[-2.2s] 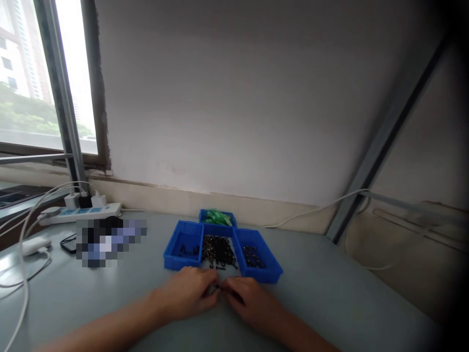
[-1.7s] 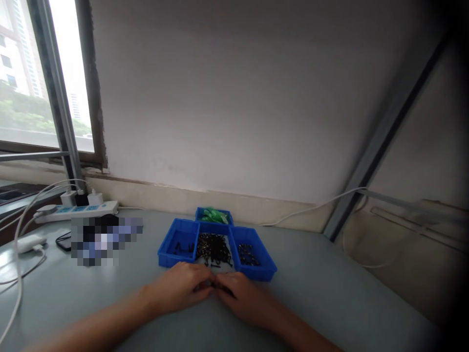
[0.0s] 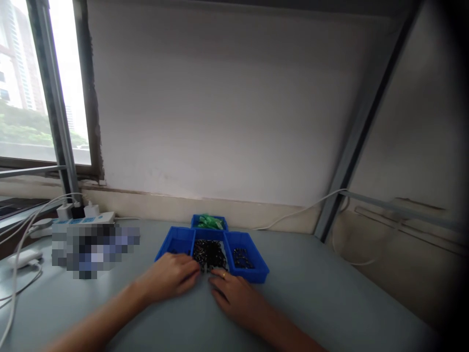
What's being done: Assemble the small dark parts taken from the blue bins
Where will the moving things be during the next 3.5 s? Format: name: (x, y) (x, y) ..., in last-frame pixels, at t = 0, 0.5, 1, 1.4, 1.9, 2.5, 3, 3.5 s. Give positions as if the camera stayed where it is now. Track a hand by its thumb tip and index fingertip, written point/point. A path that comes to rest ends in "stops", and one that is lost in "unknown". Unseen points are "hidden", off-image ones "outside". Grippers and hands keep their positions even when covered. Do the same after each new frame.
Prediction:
small black bolt: (210, 276) (208, 283) (204, 294) (205, 291) (207, 293) stops
left hand: (194, 274)/(193, 278) (198, 294)/(195, 298) (199, 298)/(198, 300) (197, 299)/(200, 298) (197, 300)/(199, 298) (203, 300)/(203, 299) (200, 300)/(200, 300) (201, 304)/(199, 306)
right hand: (216, 291)/(207, 285) (215, 290)/(207, 289) (212, 299)/(203, 304) (212, 297)/(208, 295) (213, 296)/(212, 299) (214, 298)/(214, 303) stops

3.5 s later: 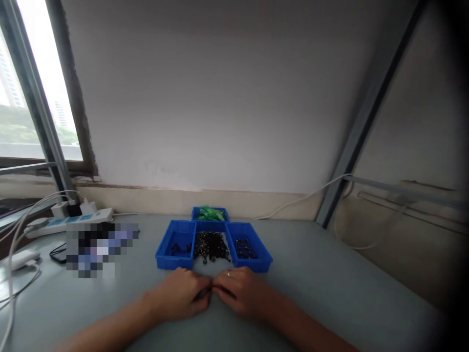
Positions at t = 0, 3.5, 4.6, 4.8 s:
left hand: (205, 294)/(204, 296) (206, 280)/(215, 283) (204, 285)/(201, 290) (204, 284)/(201, 290)
right hand: (217, 290)/(217, 292) (222, 279)/(212, 277) (213, 283)/(219, 291) (212, 284)/(217, 291)

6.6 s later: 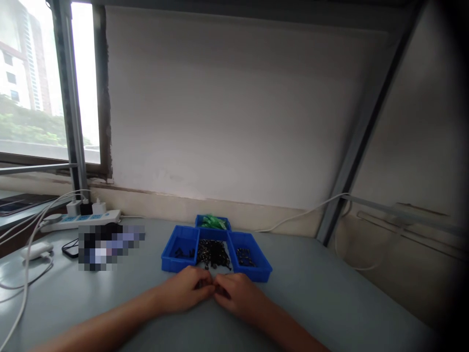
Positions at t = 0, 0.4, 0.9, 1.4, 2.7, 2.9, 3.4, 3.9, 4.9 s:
left hand: (212, 289)/(210, 298) (205, 291)/(206, 295) (206, 291)/(207, 292) (211, 293)/(211, 294) (209, 296)/(215, 294) (208, 291)/(210, 291) (207, 295)/(206, 298) (212, 292)/(211, 290) (203, 295)/(204, 296)

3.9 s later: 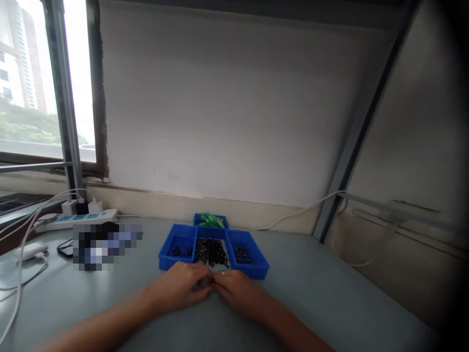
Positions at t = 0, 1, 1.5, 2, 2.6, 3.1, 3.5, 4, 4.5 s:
left hand: (209, 289)/(208, 288) (201, 292)/(202, 293) (209, 287)/(210, 286) (203, 292)/(204, 293) (204, 289)/(203, 292) (210, 292)/(211, 291) (202, 295)/(203, 294) (207, 289)/(209, 289) (190, 253)/(191, 253)
right hand: (214, 285)/(214, 293) (217, 290)/(219, 296) (215, 284)/(214, 292) (217, 287)/(220, 295) (216, 288)/(217, 296) (215, 289)/(212, 295) (212, 292)/(217, 297) (215, 289)/(211, 296) (216, 285)/(211, 269)

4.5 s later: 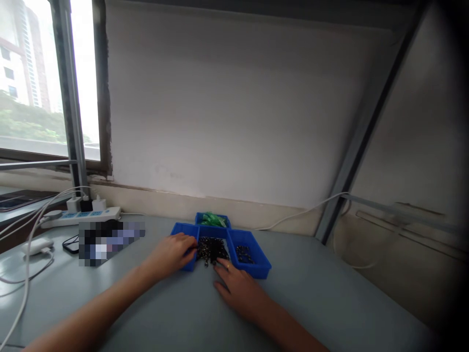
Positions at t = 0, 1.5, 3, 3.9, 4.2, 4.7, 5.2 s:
small black bolt: hidden hidden (218, 275) (212, 286) (210, 283) stops
left hand: (193, 251)/(194, 252) (204, 291)/(202, 294) (204, 291)/(202, 292) (205, 290)/(204, 294) (203, 287)/(202, 290) (203, 283)/(201, 286) (210, 282)/(209, 283)
right hand: (218, 283)/(213, 268) (219, 280)/(214, 270) (226, 281)/(219, 282) (221, 287)/(213, 289) (218, 288)/(214, 289) (216, 285)/(217, 290) (216, 282)/(212, 287)

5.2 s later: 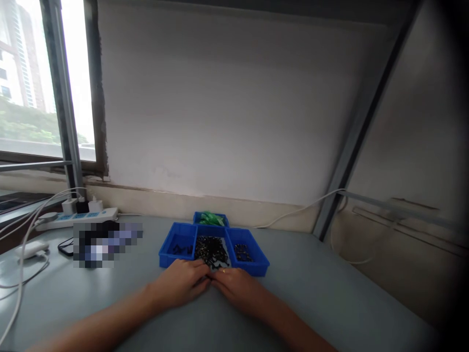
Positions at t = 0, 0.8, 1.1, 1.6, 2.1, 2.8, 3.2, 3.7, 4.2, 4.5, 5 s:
left hand: (208, 281)/(207, 282) (206, 286)/(207, 286) (208, 285)/(206, 286) (207, 284)/(206, 284) (209, 282)/(212, 282) (204, 288)/(203, 292) (209, 287)/(210, 288) (205, 287)/(207, 287) (203, 286)/(204, 288) (210, 286)/(210, 284) (203, 288)/(206, 289)
right hand: (214, 281)/(210, 286) (213, 285)/(210, 284) (214, 282)/(212, 289) (215, 282)/(213, 290) (215, 281)/(214, 287) (215, 283)/(218, 289) (217, 284)/(214, 292) (218, 282)/(218, 289) (217, 285)/(218, 292) stops

